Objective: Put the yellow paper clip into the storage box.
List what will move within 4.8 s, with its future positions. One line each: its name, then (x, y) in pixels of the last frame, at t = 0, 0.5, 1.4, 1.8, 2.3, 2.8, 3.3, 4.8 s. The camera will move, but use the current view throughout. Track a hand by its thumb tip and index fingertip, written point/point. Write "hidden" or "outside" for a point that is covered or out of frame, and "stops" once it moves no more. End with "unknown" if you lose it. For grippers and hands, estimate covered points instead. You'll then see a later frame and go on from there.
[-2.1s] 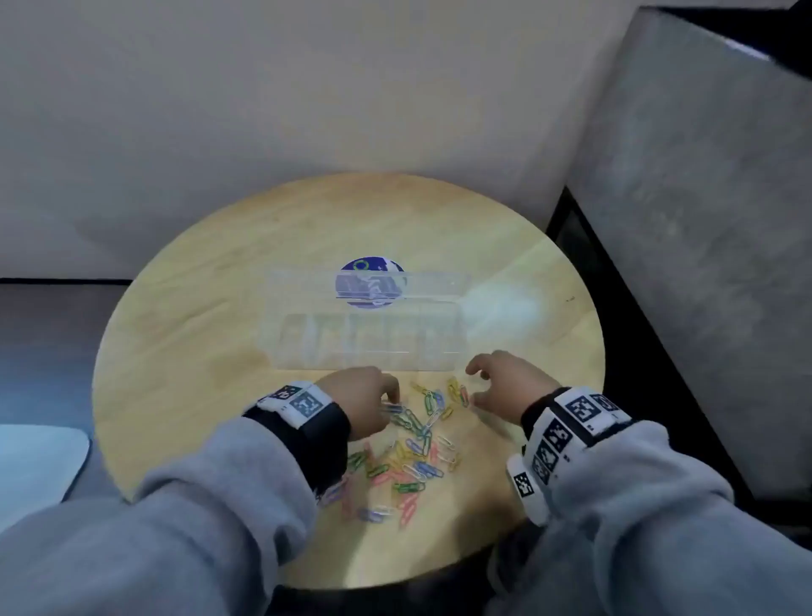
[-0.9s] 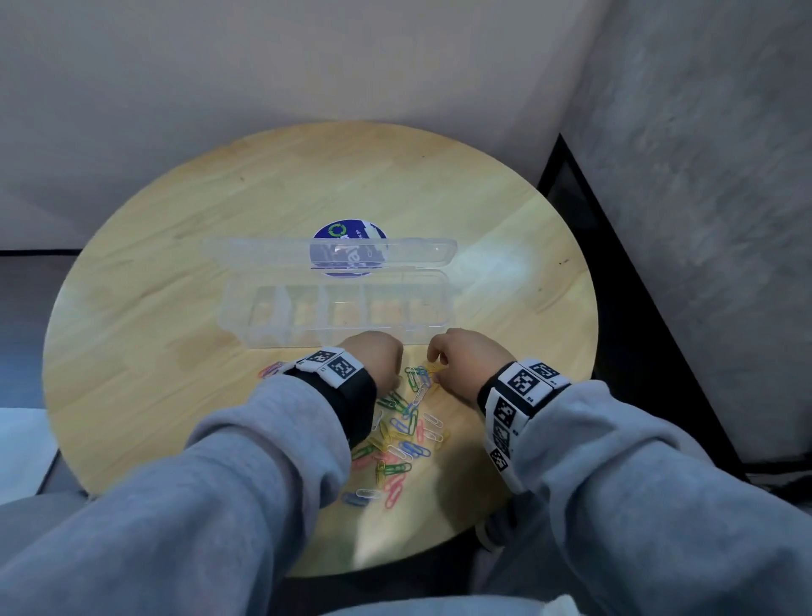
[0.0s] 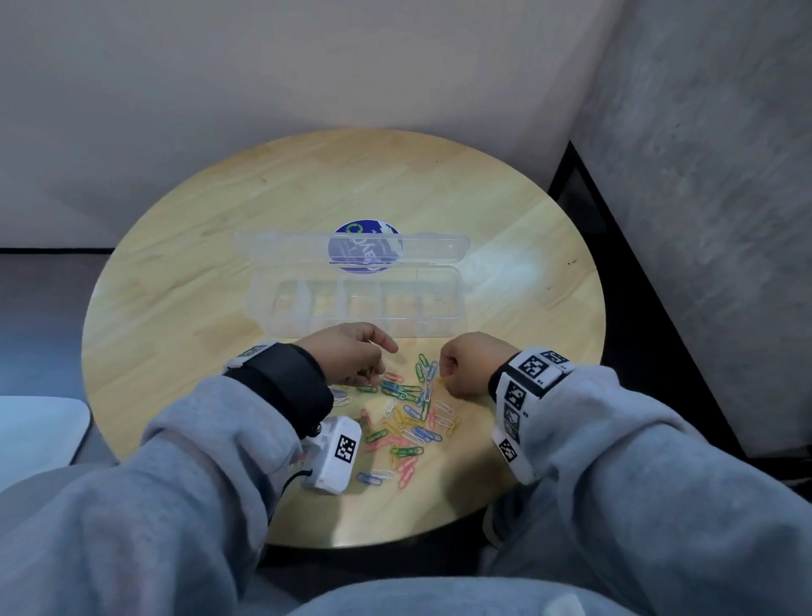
bunch of yellow paper clips: (468, 374) (491, 383) hidden hidden hidden (485, 405) hidden hidden
bunch of yellow paper clips: hidden hidden hidden (370, 374) (369, 380) (367, 385) (366, 391) hidden
left hand: (377, 361)/(395, 351) (382, 429)/(408, 408) (396, 399)/(392, 392) (377, 372)/(398, 372) (411, 414)/(422, 410) (411, 418)/(413, 416) (382, 388)/(398, 383) (367, 427)/(366, 420)
right hand: (451, 376)/(443, 378) (486, 374)/(474, 371) (468, 394)/(463, 379) (460, 404)/(456, 389) (476, 402)/(471, 404) (477, 398)/(474, 405) (456, 428)/(454, 415) (400, 460)/(382, 459)

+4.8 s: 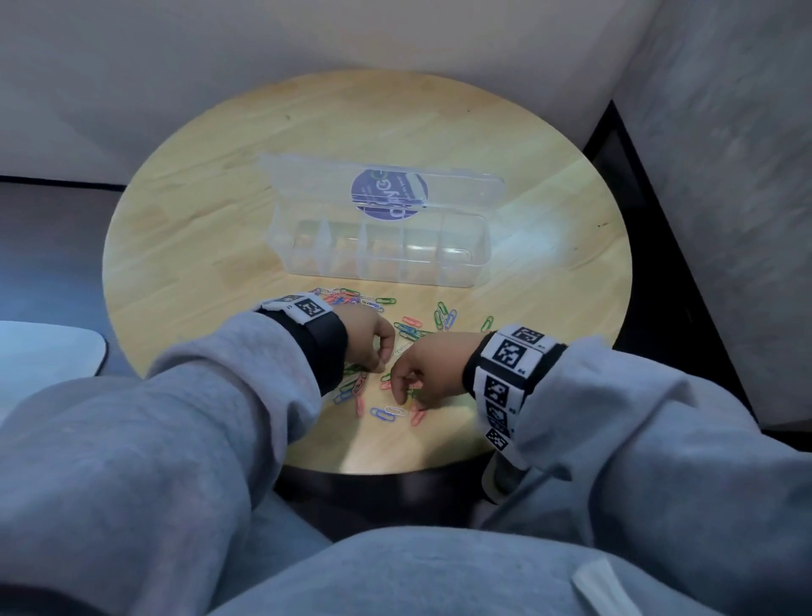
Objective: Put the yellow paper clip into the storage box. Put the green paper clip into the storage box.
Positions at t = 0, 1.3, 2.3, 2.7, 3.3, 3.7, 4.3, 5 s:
bunch of yellow paper clips: hidden (500, 254) (463, 256) stops
bunch of yellow paper clips: hidden (410, 253) (450, 248) stops
left hand: (382, 367)/(383, 359) (427, 207)/(439, 237) (426, 302)/(447, 298) (433, 320)/(440, 320) (421, 315)/(424, 314) (396, 295)/(398, 295) (382, 319)/(393, 314) (385, 340)/(387, 331)
right hand: (414, 399)/(396, 397) (502, 242)/(482, 235) (502, 310)/(490, 305) (494, 324)/(486, 324) (486, 323)/(479, 321) (464, 304)/(454, 310) (464, 318)/(462, 323) (475, 322)/(463, 316)

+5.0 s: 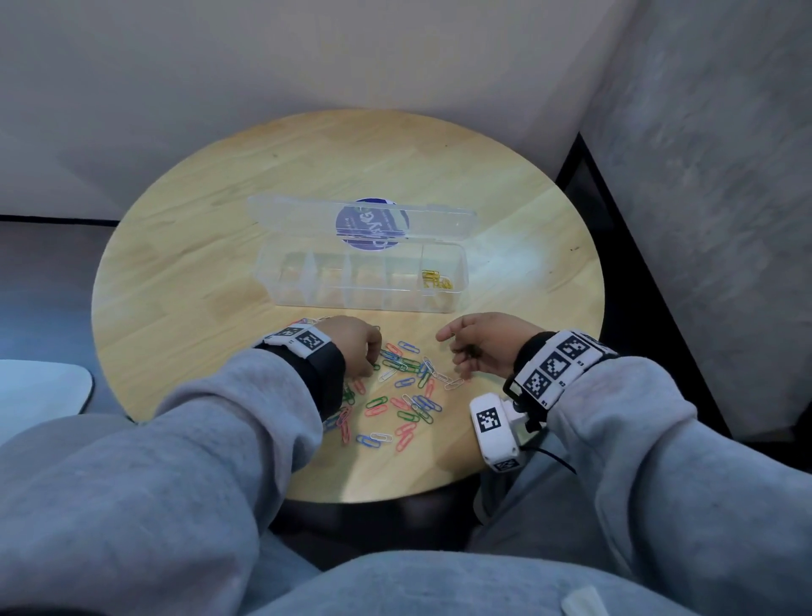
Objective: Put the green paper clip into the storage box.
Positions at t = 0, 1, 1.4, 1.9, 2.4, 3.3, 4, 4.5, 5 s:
bunch of green paper clips: (471, 352) hidden hidden hidden (459, 362) hidden hidden (460, 373) (455, 376)
left hand: (370, 367)/(373, 358) (365, 342)/(369, 328) (368, 361)/(373, 355) (367, 375)/(366, 373) (360, 340)/(365, 335) (387, 369)/(394, 362) (378, 358)/(378, 356) (359, 333)/(379, 327) (362, 323)/(374, 333)
right hand: (456, 346)/(444, 341) (423, 363)/(417, 356) (423, 365)/(415, 365) (426, 377)/(422, 374) (448, 361)/(430, 355) (435, 387)/(427, 377) (427, 389)/(442, 379) (435, 370)/(448, 359) (445, 370)/(432, 372)

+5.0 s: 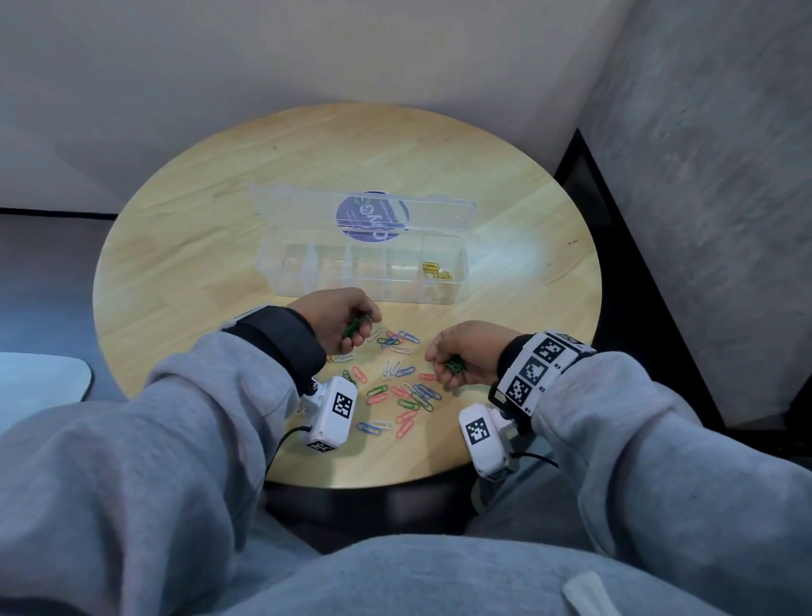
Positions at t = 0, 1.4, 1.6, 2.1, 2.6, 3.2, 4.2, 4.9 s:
bunch of green paper clips: (355, 326) hidden hidden (355, 331) hidden hidden (349, 331) (353, 307)
bunch of green paper clips: (454, 365) hidden hidden hidden (461, 359) hidden hidden (438, 331)
left hand: (363, 313)/(375, 322) (377, 367)/(375, 359) (376, 338)/(376, 330) (361, 320)/(375, 325) (370, 339)/(386, 333) (377, 343)/(376, 344) (367, 320)/(375, 317) (357, 300)/(380, 297)
right hand: (445, 360)/(432, 360) (426, 392)/(428, 390) (423, 392)/(428, 391) (434, 353)/(439, 360) (448, 352)/(446, 348) (417, 388)/(429, 380) (422, 396)/(409, 398) (415, 332)/(422, 322)

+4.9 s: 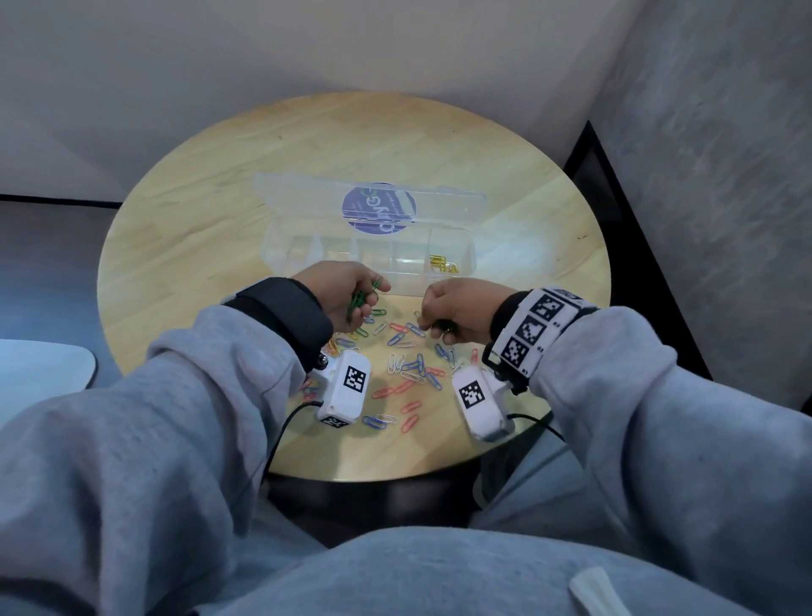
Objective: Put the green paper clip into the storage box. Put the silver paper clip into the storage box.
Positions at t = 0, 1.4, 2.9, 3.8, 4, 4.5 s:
bunch of green paper clips: (359, 300) (402, 264) stops
bunch of green paper clips: (445, 325) (416, 265) stops
left hand: (363, 292)/(387, 290) (388, 327)/(400, 320) (382, 376)/(384, 371) (386, 327)/(396, 334) (405, 357)/(395, 355) (374, 419)/(385, 416)
right hand: (422, 326)/(429, 316) (460, 304)/(451, 302) (459, 378)/(466, 374) (446, 345)/(462, 352) (448, 369)/(469, 365) (454, 364)/(453, 364)

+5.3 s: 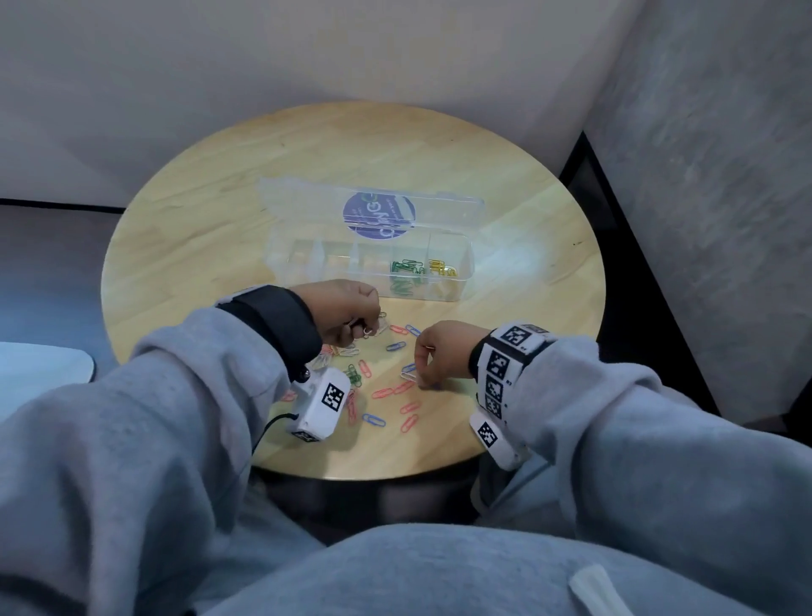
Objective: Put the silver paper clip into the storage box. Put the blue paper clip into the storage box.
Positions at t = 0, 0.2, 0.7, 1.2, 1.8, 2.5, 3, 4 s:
bunch of silver paper clips: (357, 325) (353, 315) (341, 283) (348, 249) (359, 256) (373, 264) stops
bunch of silver paper clips: hidden hidden (440, 321) (405, 263) (394, 264) (382, 265) stops
left hand: (367, 324)/(366, 312) (358, 310)/(370, 302) (345, 264)/(363, 267) (347, 238)/(364, 238) (356, 239)/(377, 224) (408, 362)/(392, 332) (417, 366)/(404, 349) (419, 348)/(423, 347)
right hand: (422, 379)/(421, 371) (422, 377)/(415, 373) (414, 317)/(420, 317) (402, 259)/(387, 249) (402, 240)/(390, 236) (439, 352)/(453, 354) (439, 349)/(450, 354) (465, 335)/(463, 332)

